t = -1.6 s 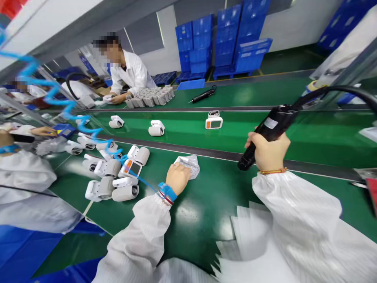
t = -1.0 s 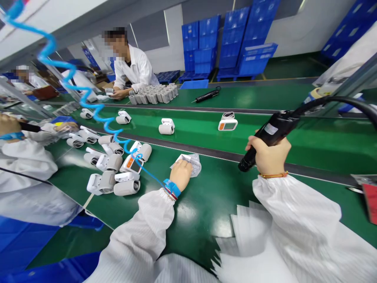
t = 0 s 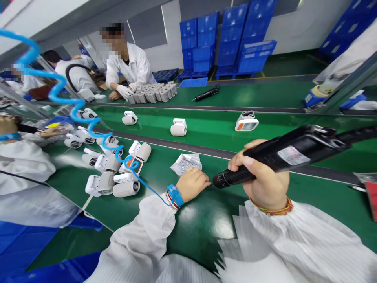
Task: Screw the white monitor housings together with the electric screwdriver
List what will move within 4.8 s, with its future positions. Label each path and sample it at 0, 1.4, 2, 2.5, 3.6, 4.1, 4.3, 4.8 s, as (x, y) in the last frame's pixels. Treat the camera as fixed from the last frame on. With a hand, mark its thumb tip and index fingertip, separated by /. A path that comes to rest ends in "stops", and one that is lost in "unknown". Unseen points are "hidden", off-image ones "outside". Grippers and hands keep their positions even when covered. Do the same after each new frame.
black electric screwdriver: (280, 156) outside outside (310, 142) (298, 144) (297, 140) (296, 142) (292, 145)
white monitor with grey cuff: (178, 127) (203, 130) (240, 173) (235, 181) stops
left hand: (211, 182)/(205, 182) (195, 142)/(199, 118) (225, 183)/(229, 158) (233, 193)/(231, 167) stops
right hand: (243, 157)/(248, 148) outside (372, 135)/outside (260, 144)/(268, 135) (250, 146)/(257, 141) (250, 144)/(258, 140) (249, 145)/(256, 142) (245, 149)/(251, 144)

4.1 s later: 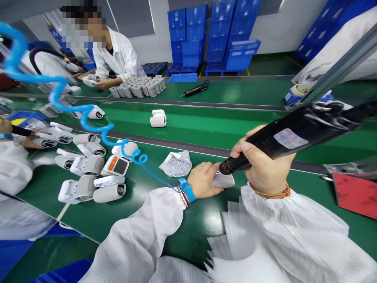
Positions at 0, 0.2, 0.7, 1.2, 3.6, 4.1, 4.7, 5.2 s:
black electric screwdriver: (284, 138) (283, 139) (279, 143) (292, 145) hidden hidden hidden (315, 138)
white monitor with grey cuff: (223, 178) (222, 178) (222, 178) (222, 178) (131, 164) stops
white monitor with grey cuff: (158, 119) (158, 119) (158, 119) (158, 119) (158, 119) (233, 124) (260, 178) (229, 179)
left hand: (223, 189)/(221, 164) (223, 189)/(220, 165) (222, 189)/(220, 166) (223, 189)/(220, 165) (183, 157)/(179, 132) (220, 138)/(222, 113) (228, 190)/(226, 160) (227, 198)/(223, 170)
right hand: (238, 142)/(246, 138) (238, 143)/(245, 140) (234, 147)/(239, 142) (245, 146)/(255, 137) unknown

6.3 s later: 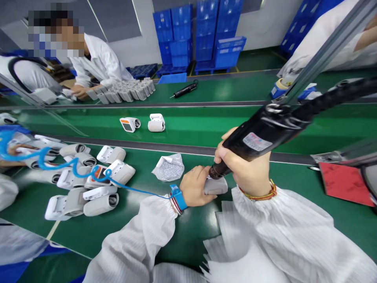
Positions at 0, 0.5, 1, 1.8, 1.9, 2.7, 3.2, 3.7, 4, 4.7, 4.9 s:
black electric screwdriver: (252, 141) (256, 123) (252, 124) (247, 124) (248, 124) (246, 124) (250, 125) (253, 126) (275, 134) (269, 156) (267, 159)
white monitor with grey cuff: (216, 184) (223, 167) (246, 112) stops
white monitor with grey cuff: (156, 123) (156, 123) (156, 123) (167, 124) (167, 126) (156, 145) (204, 173) stops
white monitor with orange panel: (130, 124) (130, 124) (130, 124) hidden hidden (143, 163) (134, 162) stops
left hand: (218, 197)/(213, 170) (212, 178)/(203, 149) (201, 126)/(190, 110) (160, 121)/(155, 120) (159, 123)/(154, 123) (147, 140)/(140, 141) (199, 164)/(193, 157) (177, 168)/(175, 171) (179, 167)/(174, 169) (208, 179)/(203, 178) (208, 179)/(205, 179)
right hand: (218, 148)/(224, 141) (238, 126)/(245, 123) (237, 125)/(243, 123) (234, 125)/(242, 125) (234, 126)/(241, 124) (232, 126)/(239, 124) (234, 126)/(243, 124) (234, 126)/(243, 125) (260, 127)/(267, 120) (252, 149)/(257, 136) (249, 153)/(257, 138)

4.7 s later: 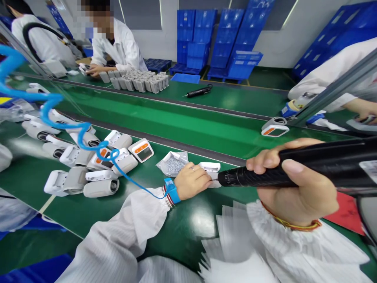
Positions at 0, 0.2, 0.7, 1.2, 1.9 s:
black electric screwdriver: (300, 167) (302, 170) (314, 168) (296, 160) (283, 155)
white monitor with grey cuff: (211, 174) (211, 174) (215, 177) (219, 185) (219, 185)
left hand: (215, 181)/(208, 179) (215, 181)/(210, 180) (213, 190)/(217, 162) (218, 197)/(219, 170) (219, 196)/(219, 170)
right hand: (282, 158)/(290, 146) (282, 161)/(292, 148) (289, 158)/(306, 145) (251, 155)/(262, 145) (242, 153)/(251, 147)

